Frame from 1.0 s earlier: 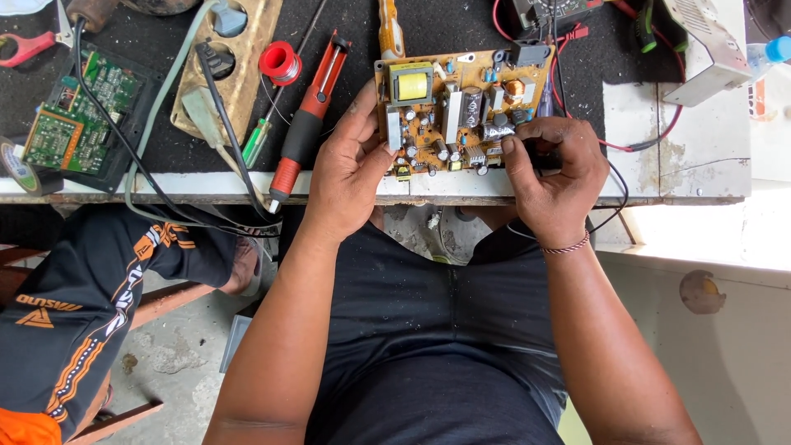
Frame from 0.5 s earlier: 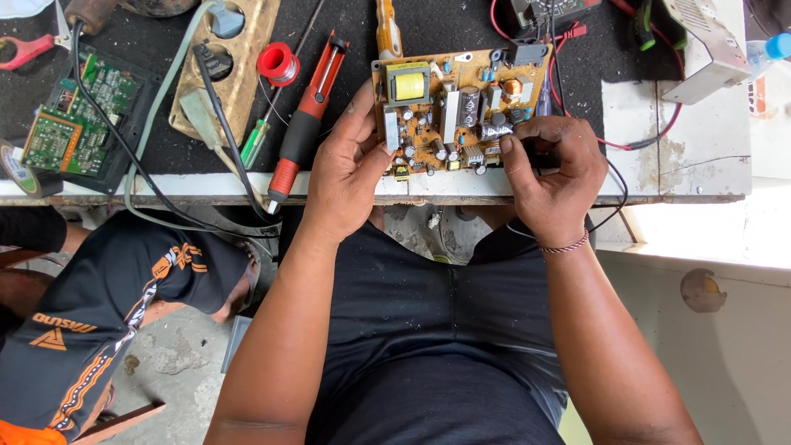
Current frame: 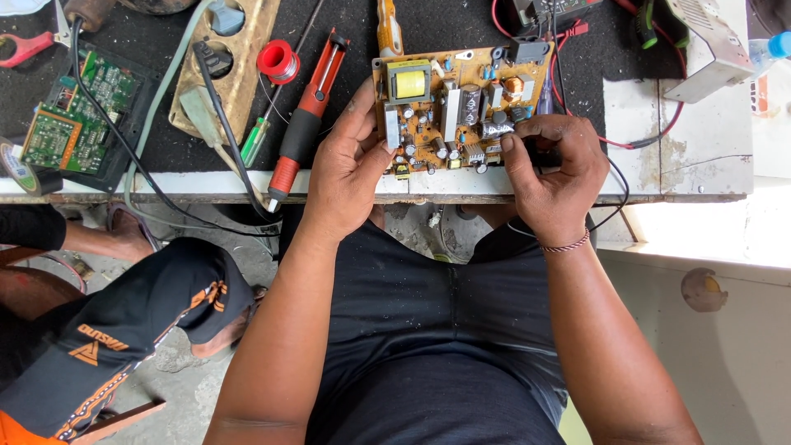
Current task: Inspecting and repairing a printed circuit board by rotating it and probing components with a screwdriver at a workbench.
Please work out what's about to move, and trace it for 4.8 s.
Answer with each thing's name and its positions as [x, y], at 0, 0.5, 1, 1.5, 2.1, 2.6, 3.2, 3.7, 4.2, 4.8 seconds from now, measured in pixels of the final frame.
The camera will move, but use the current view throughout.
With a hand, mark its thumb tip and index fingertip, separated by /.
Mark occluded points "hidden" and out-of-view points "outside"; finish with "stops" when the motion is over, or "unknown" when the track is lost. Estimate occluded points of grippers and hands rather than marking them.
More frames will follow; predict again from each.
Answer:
right hand: [511, 133]/[522, 138] [510, 134]/[522, 139] [510, 134]/[522, 139] [510, 135]/[521, 138] [515, 135]/[524, 139] [521, 138]/[526, 139] stops

